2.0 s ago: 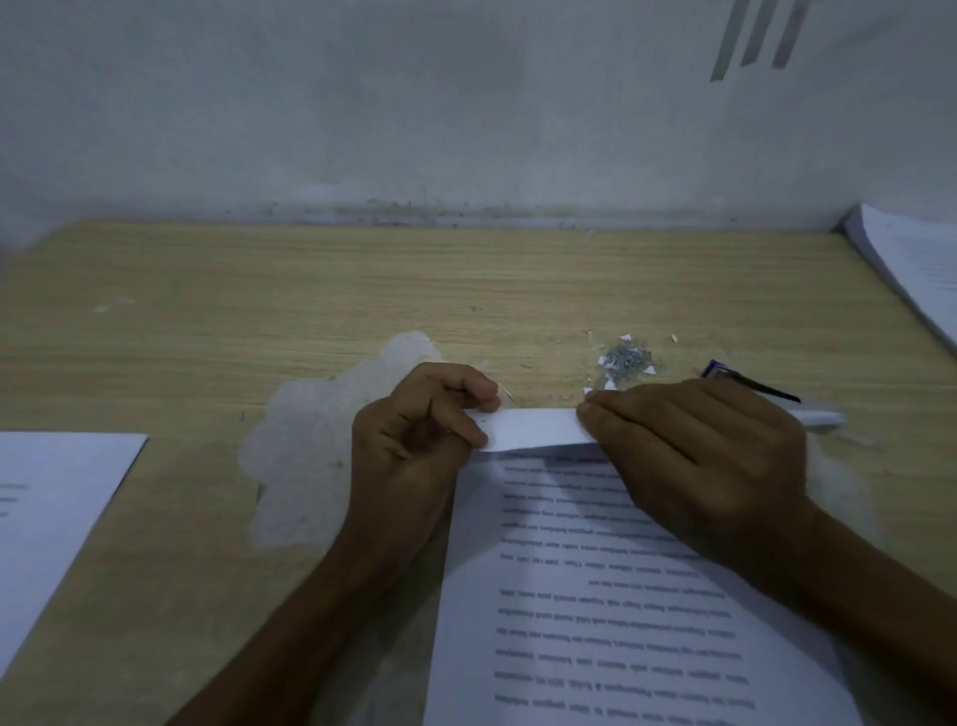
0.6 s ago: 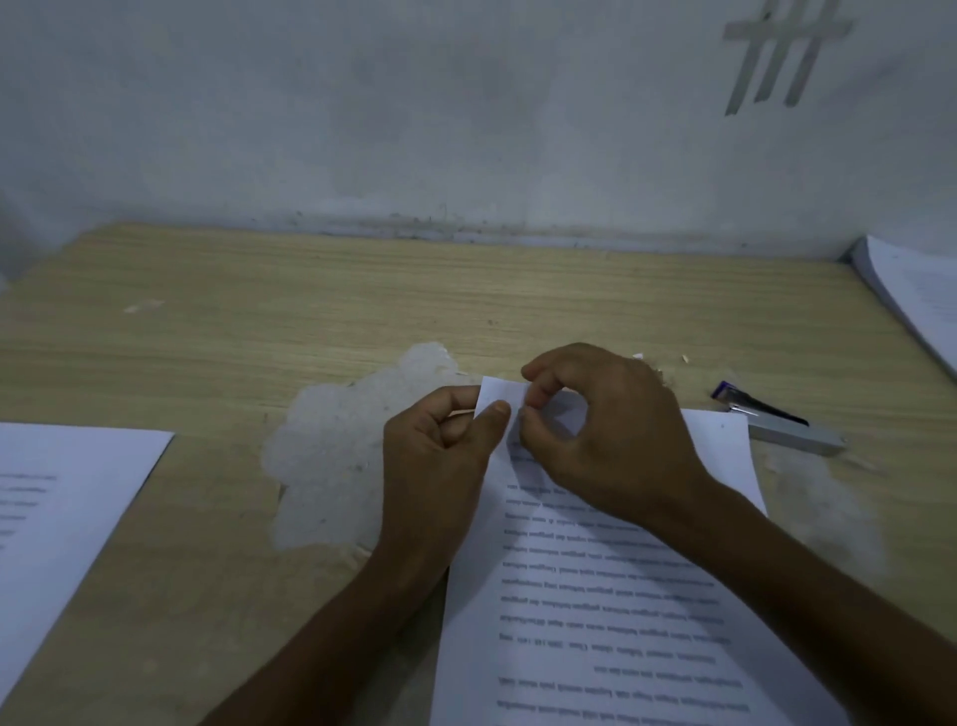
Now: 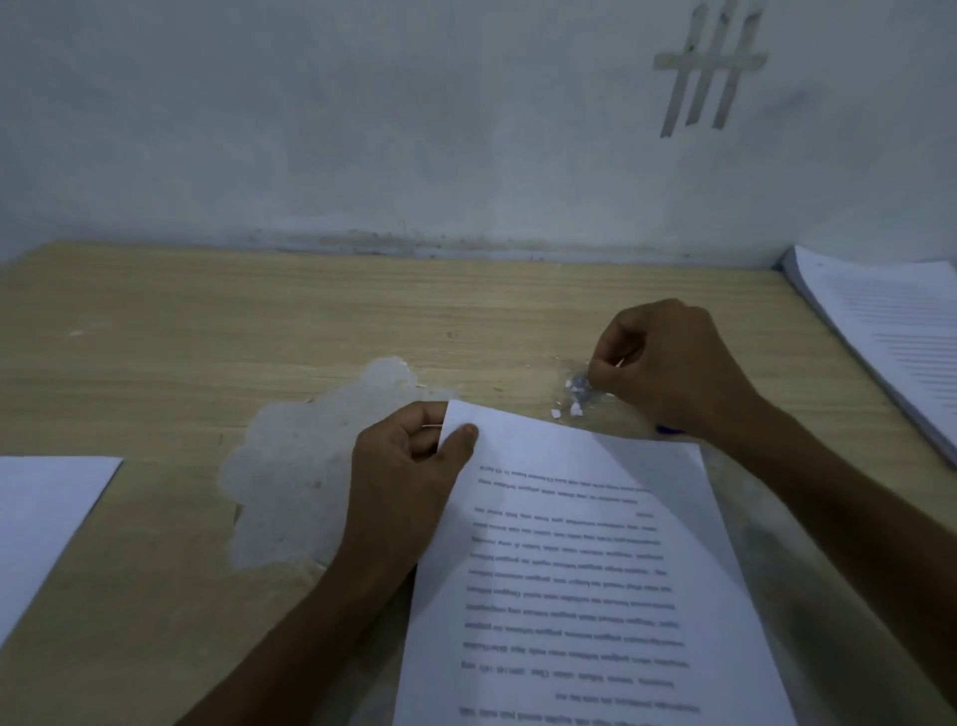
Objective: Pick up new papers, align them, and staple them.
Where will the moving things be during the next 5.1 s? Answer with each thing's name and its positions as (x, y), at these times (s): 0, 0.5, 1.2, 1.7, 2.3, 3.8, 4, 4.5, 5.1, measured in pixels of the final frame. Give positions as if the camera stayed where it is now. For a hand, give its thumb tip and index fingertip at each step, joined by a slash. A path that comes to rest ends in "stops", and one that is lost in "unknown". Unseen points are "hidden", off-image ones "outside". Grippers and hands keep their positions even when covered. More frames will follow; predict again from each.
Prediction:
set of printed white papers: (583, 591) (585, 595) (588, 604) (585, 605) (581, 619) (570, 611) (578, 606) (601, 591) (600, 590)
purple and silver stapler: (670, 430) (670, 430) (695, 376) (543, 419) (518, 420) (716, 415) stops
left hand: (468, 428)/(470, 406) (467, 429)/(473, 409) (466, 425)/(478, 411) (476, 424)/(473, 399) (481, 426)/(480, 396) (446, 422)/(459, 415) (449, 404)/(461, 400) (445, 454)/(437, 459) (435, 443)/(433, 453)
right hand: (591, 369)/(598, 371) (601, 367)/(605, 367) (675, 405)/(666, 371) (498, 462)/(479, 419) (474, 452)/(511, 434) (696, 410)/(670, 351) (622, 461)/(593, 386) (650, 451)/(614, 428) (659, 428)/(650, 387)

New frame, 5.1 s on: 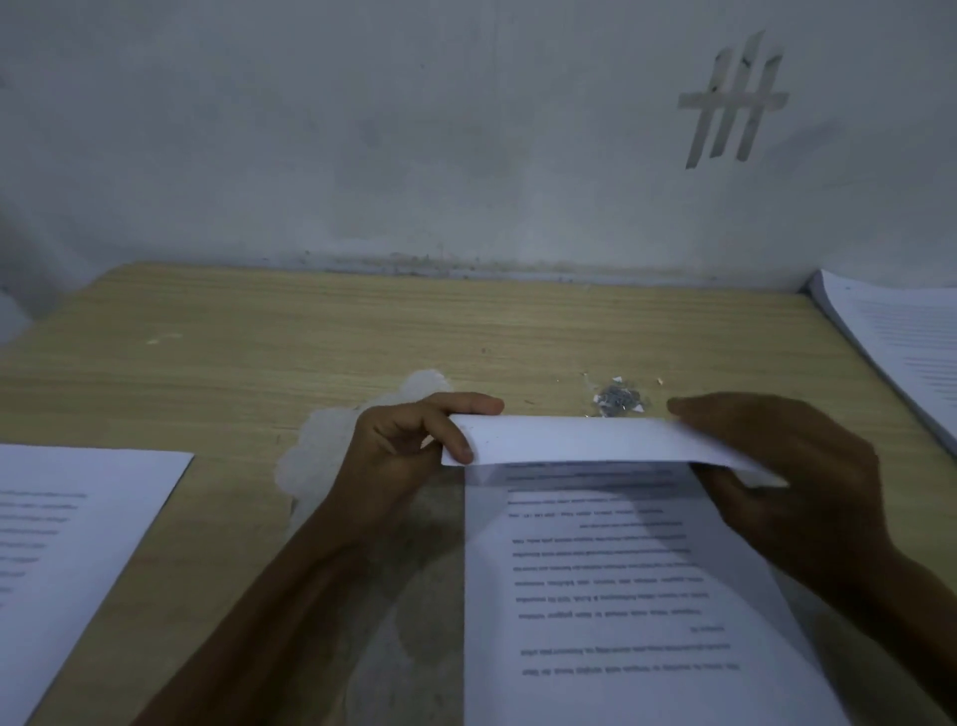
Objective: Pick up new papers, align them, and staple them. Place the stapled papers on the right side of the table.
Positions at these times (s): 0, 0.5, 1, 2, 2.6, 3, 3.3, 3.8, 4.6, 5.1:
set of printed white papers: (628, 584) (582, 522) (675, 461) outside outside stops
set of printed white papers: (54, 551) (54, 551) (54, 551) (54, 551) (54, 551) (54, 551) (54, 551) outside outside (397, 426)
left hand: (476, 445)/(476, 453) (498, 444)/(504, 414) (550, 394)/(565, 371) (895, 357)/(867, 342) (850, 309)/(839, 315) (461, 337)/(471, 336) (121, 419)/(138, 400) outside (27, 445)/(44, 468) (297, 285)/(346, 256)
right hand: (684, 439)/(675, 401) (684, 358)/(676, 358) (754, 432)/(749, 406) outside outside (558, 403)/(563, 365) (283, 453)/(305, 406) (60, 533)/(159, 433) (180, 412)/(158, 382) (582, 332)/(557, 278)

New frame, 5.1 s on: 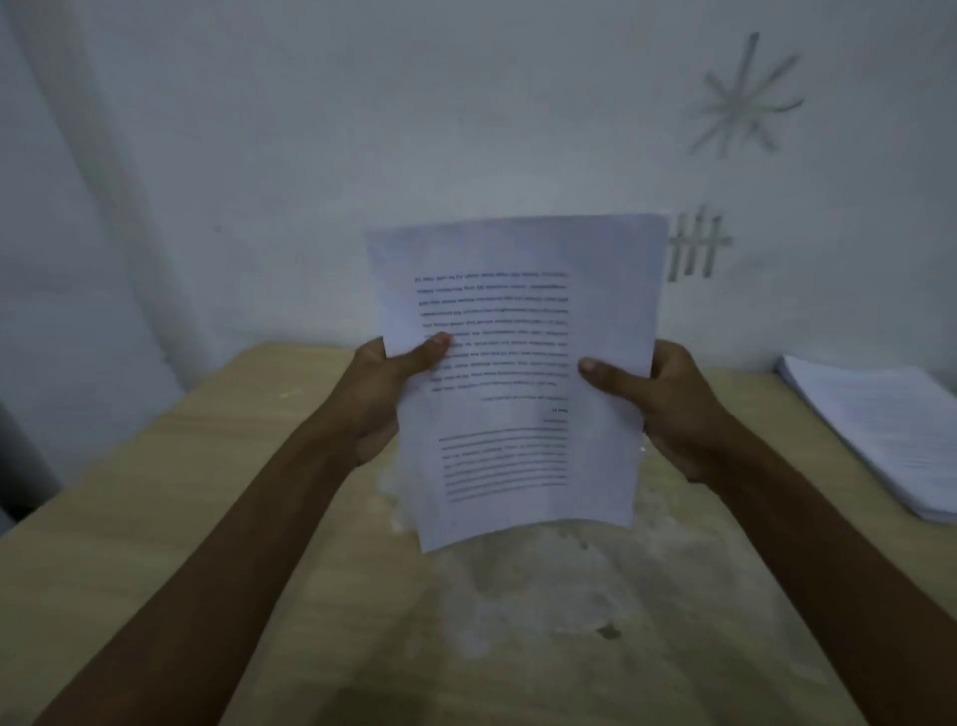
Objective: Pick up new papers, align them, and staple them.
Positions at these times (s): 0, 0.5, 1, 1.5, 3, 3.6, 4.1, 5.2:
set of printed white papers: (516, 377) (654, 332) (638, 381) (640, 381) (614, 583) (616, 587) (615, 581) (617, 571)
purple and silver stapler: (720, 471) (720, 471) (720, 471) (720, 471) (720, 471) (720, 471) (720, 471) (588, 449)
left hand: (445, 342)/(458, 331) (573, 300)/(566, 284) (574, 376)/(575, 353) (570, 393)/(568, 374) (531, 455)/(537, 452) (530, 452)/(533, 451) (526, 451)/(531, 449) (544, 449)/(548, 450)
right hand: (584, 363)/(572, 340) (699, 348)/(705, 337) (680, 414)/(683, 399) (679, 426)/(685, 412) (670, 510)/(677, 507) (667, 518)/(683, 484) (709, 471)/(707, 433) (565, 464)/(548, 427)

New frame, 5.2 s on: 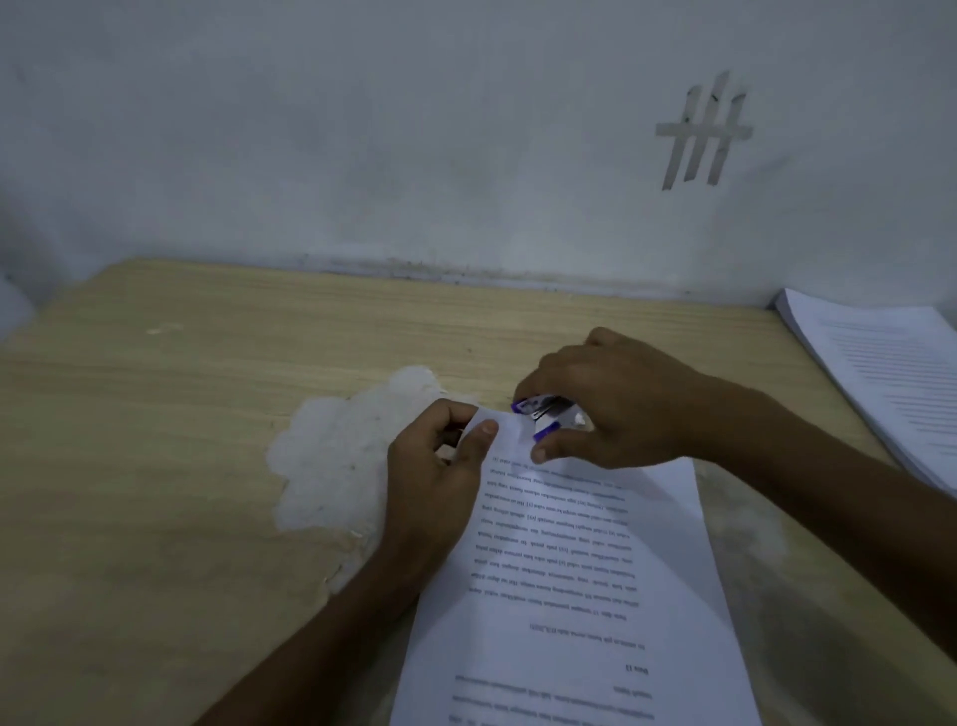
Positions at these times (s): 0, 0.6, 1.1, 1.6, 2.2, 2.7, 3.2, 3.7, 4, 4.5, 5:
set of printed white papers: (576, 596) (577, 599) (578, 598) (580, 598) (586, 596) (588, 602) (593, 608) (597, 622) (592, 625) (589, 609) (604, 590)
purple and silver stapler: (550, 415) (530, 424) (524, 421) (524, 418) (525, 417) (531, 420) (545, 408) (553, 407) (552, 406) (702, 430) (730, 434)
left hand: (490, 419)/(495, 420) (491, 415)/(493, 418) (487, 416)/(489, 420) (486, 416)/(490, 420) (497, 421)/(494, 434) (490, 421)/(490, 429) (499, 425)/(497, 437) (511, 430)/(512, 440) (508, 433)/(511, 440) (494, 425)/(506, 419) (487, 420)/(499, 416)
right hand: (517, 442)/(498, 387) (492, 452)/(485, 410) (485, 452)/(484, 413) (484, 443)/(492, 421) (488, 447)/(513, 440) (500, 461)/(499, 439) (503, 449)/(514, 441) (497, 429)/(526, 448) (523, 424)/(506, 412) (665, 446)/(663, 411) (688, 386)/(671, 344)

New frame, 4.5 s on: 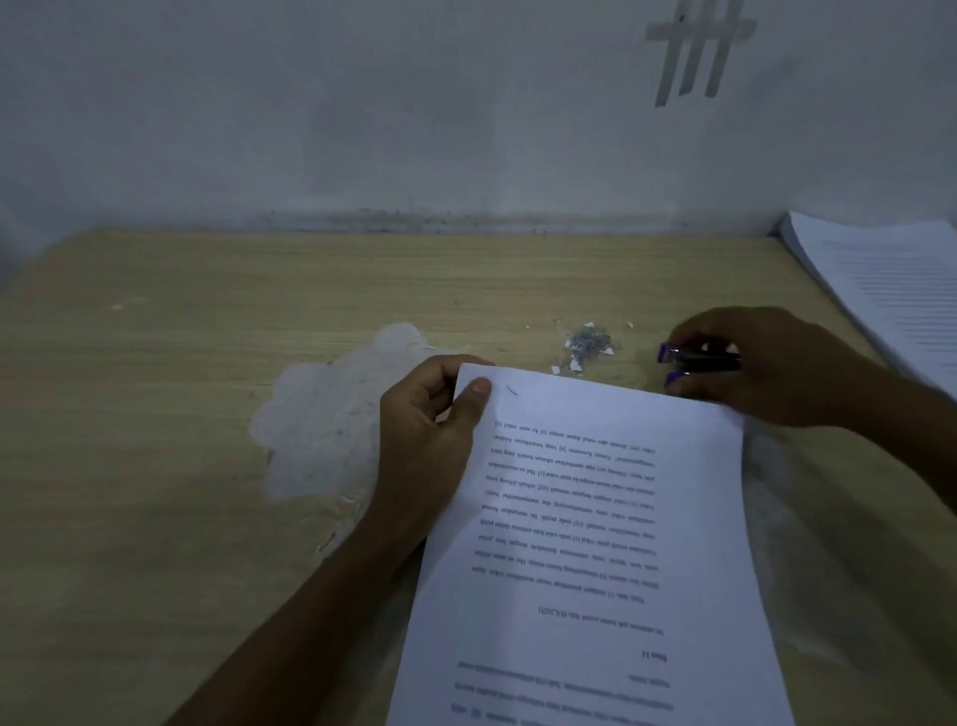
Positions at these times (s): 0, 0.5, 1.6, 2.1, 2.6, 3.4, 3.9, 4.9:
set of printed white papers: (591, 557) (605, 538) (608, 507) (594, 513) (596, 517) (600, 528) (600, 530) (604, 547)
purple and silver stapler: (703, 365) (734, 365) (734, 365) (734, 365) (734, 365) (734, 365) (734, 365) (658, 324)
right hand: (664, 386)/(661, 350) (687, 318)/(667, 275) (581, 377)/(574, 347) (531, 383)/(534, 357) (503, 378)/(507, 373) (593, 325)/(601, 331) (594, 321)/(593, 328) (638, 346)/(614, 324)

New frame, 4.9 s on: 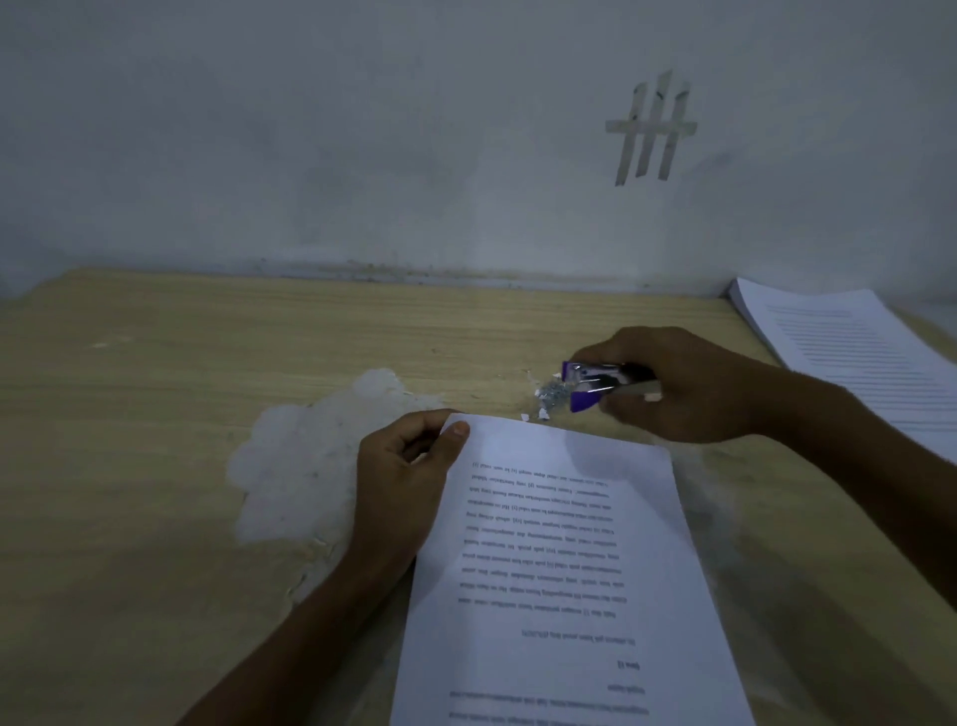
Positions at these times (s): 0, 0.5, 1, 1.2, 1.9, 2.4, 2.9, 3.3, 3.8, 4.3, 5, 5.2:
set of printed white papers: (565, 591) (564, 597) (560, 596) (561, 606) (561, 605) (556, 601) (563, 580) (571, 573) (575, 582) (570, 521) (534, 487) (592, 465)
purple and silver stapler: (610, 383) (506, 424) (495, 425) (488, 428) (528, 416) (676, 420) (688, 425) (698, 428) stops
left hand: (460, 426)/(470, 412) (464, 423)/(468, 403) (466, 424)/(470, 400) (463, 427)/(471, 405) (462, 428)/(467, 412) (451, 429)/(464, 417) (455, 406)/(464, 388) (456, 438)/(471, 433) (453, 455)/(469, 455) (474, 431)/(484, 411) (430, 433)/(436, 405) (493, 423)/(496, 389)
right hand: (598, 400)/(577, 378) (469, 462)/(466, 417) (459, 460)/(476, 426) (449, 458)/(501, 435) (501, 448)/(490, 418) (651, 436)/(665, 424) (549, 447)/(541, 388) (573, 438)/(556, 416) (565, 451)/(551, 435) (563, 342)/(556, 272) (614, 454)/(598, 437) (688, 422)/(681, 416)

